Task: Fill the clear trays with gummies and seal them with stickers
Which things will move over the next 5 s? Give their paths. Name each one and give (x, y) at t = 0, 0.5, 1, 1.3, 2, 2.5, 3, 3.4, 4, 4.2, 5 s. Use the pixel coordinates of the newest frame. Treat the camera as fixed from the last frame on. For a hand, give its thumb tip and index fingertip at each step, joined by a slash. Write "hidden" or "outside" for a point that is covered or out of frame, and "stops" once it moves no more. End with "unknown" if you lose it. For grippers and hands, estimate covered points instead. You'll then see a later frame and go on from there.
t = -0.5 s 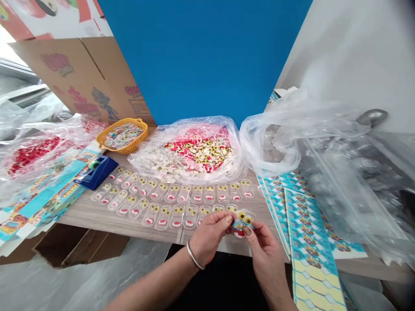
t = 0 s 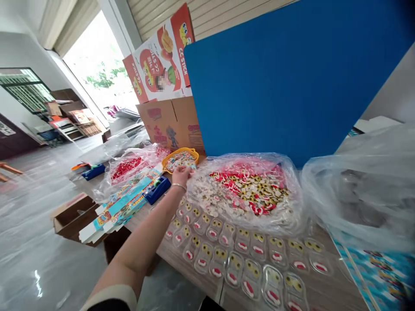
clear gummy tray: (295, 294) (295, 294) (295, 294) (295, 294) (295, 294) (295, 294) (295, 294) (295, 294) (295, 294) (298, 294) outside
blue cartoon sticker: hidden hidden hidden hidden hidden outside outside outside (302, 286) (269, 250) outside
left hand: (196, 164)/(193, 168) (282, 245)/(278, 237) outside outside outside outside outside outside (301, 302)/(293, 301) (270, 265)/(263, 264) outside

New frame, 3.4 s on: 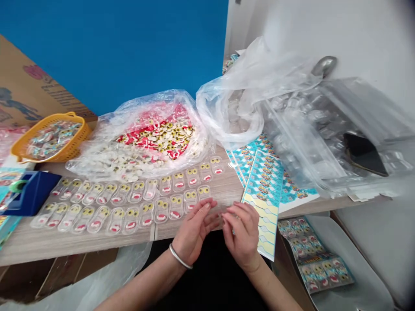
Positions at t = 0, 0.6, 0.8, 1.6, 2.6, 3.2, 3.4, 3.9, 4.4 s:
clear gummy tray: (204, 194) (204, 194) (204, 197) (214, 208) (215, 211) (200, 235) (196, 237) (209, 232) (203, 216)
blue cartoon sticker: (219, 215) (192, 194) (169, 185) (215, 218) (215, 208) (200, 234) (196, 236) (208, 229) (202, 215)
left hand: (209, 206)/(212, 202) (189, 205)/(188, 207) (169, 195)/(168, 197) (211, 220)/(205, 224) (211, 208)/(206, 204) (199, 235)/(203, 237) (197, 233)/(199, 237) (209, 229)/(214, 232) (204, 214)/(200, 213)
right hand: (228, 220)/(223, 216) (211, 228)/(204, 217) (206, 206)/(205, 193) (230, 210)/(226, 197) (222, 208)/(219, 202) (210, 228)/(207, 222) (205, 233)/(208, 224) (215, 225)/(218, 231) (216, 207)/(215, 209)

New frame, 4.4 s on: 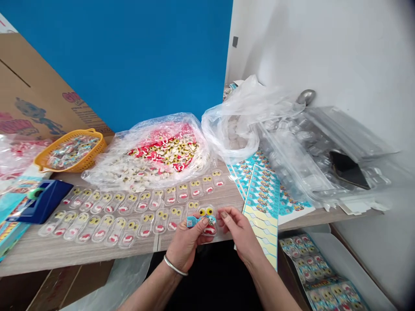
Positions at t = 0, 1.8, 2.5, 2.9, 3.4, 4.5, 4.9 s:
blue and yellow sticker sheet: (262, 213) (256, 211) (262, 218) (261, 214) (257, 215) (258, 216) (254, 216)
left hand: (209, 219)/(204, 220) (160, 164)/(161, 161) (258, 216)/(252, 215) (257, 214)/(252, 212) (253, 213)/(251, 213) (251, 214)/(249, 213) (250, 208)/(244, 209)
right hand: (219, 213)/(218, 216) (265, 208)/(264, 205) (256, 213)/(251, 212) (257, 210)/(254, 212) (254, 213)/(251, 213) (255, 210)/(252, 212) (342, 209)/(338, 209)

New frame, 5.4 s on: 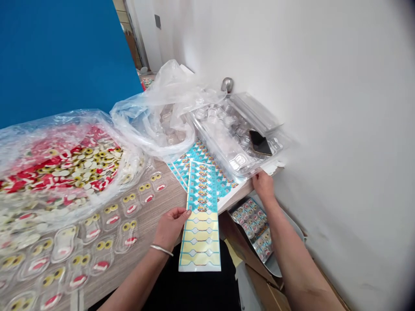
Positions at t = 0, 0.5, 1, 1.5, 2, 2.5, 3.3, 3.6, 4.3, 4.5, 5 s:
clear gummy tray: (128, 236) (128, 236) (128, 236) (128, 236) (128, 236) (128, 236) (134, 236) (140, 234) (144, 234) (144, 234) (130, 236)
blue cartoon sticker: hidden hidden hidden (198, 211) (215, 204) (193, 195) (14, 279) (98, 236) (112, 230) (113, 230) (133, 242)
left hand: (194, 213)/(191, 215) (192, 215)/(192, 216) (195, 217)/(194, 219) (192, 217)/(193, 219) (200, 219)/(202, 217) (190, 218)/(196, 218) (24, 286)/(36, 282) (98, 248)/(106, 242) (115, 240)/(120, 237) (115, 240)/(122, 237) (129, 248)/(138, 251)
right hand: (256, 174)/(255, 175) (198, 217)/(193, 213) (197, 219)/(192, 217) (200, 209)/(200, 214) (219, 210)/(218, 206) (198, 224)/(195, 217) (133, 250)/(126, 241) (145, 244)/(141, 236) (148, 241)/(147, 227) (149, 236)/(146, 228) (142, 232)/(137, 213)

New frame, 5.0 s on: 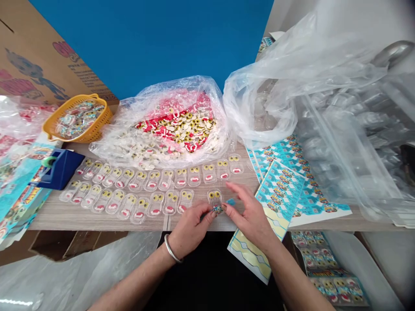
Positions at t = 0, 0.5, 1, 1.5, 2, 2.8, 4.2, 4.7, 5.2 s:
clear gummy tray: (215, 201) (215, 201) (216, 200) (211, 218) (199, 238) (224, 240) (217, 227) (202, 210) hidden
blue cartoon sticker: (219, 208) (215, 204) (216, 199) (210, 216) (198, 237) (219, 237) (216, 226) (201, 210) hidden
left hand: (215, 212)/(219, 218) (208, 201)/(208, 196) (210, 200)/(208, 198) (201, 223)/(198, 226) (200, 234)/(201, 235) (223, 247)/(225, 243) (213, 221)/(216, 213) (202, 215)/(206, 211) (77, 98)/(86, 110)
right hand: (228, 204)/(226, 186) (224, 201)/(222, 194) (224, 197)/(219, 192) (222, 214)/(219, 209) (209, 231)/(209, 221) (224, 248)/(222, 229) (222, 227)/(219, 222) (202, 214)/(204, 206) (236, 202)/(235, 198)

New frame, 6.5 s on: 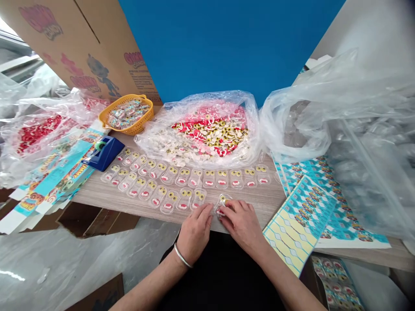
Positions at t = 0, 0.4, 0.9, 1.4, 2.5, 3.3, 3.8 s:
clear gummy tray: (222, 205) (227, 206) (229, 206) (233, 203) stops
blue and yellow sticker sheet: (300, 223) (300, 223) (300, 223) (300, 223) (309, 236) (299, 232) (331, 233)
blue cartoon sticker: hidden hidden hidden hidden hidden (366, 238) (277, 209)
left hand: (209, 217)/(215, 206) (221, 208)/(226, 198) (220, 206)/(226, 197) (241, 206)/(243, 199) (305, 223)/(298, 221) (298, 226)/(306, 226) (269, 209)/(263, 214)
right hand: (222, 217)/(219, 210) (237, 220)/(236, 209) (229, 218)/(228, 212) (249, 220)/(249, 209) (308, 224)/(300, 220) (381, 249)/(375, 245) (282, 232)/(279, 219)

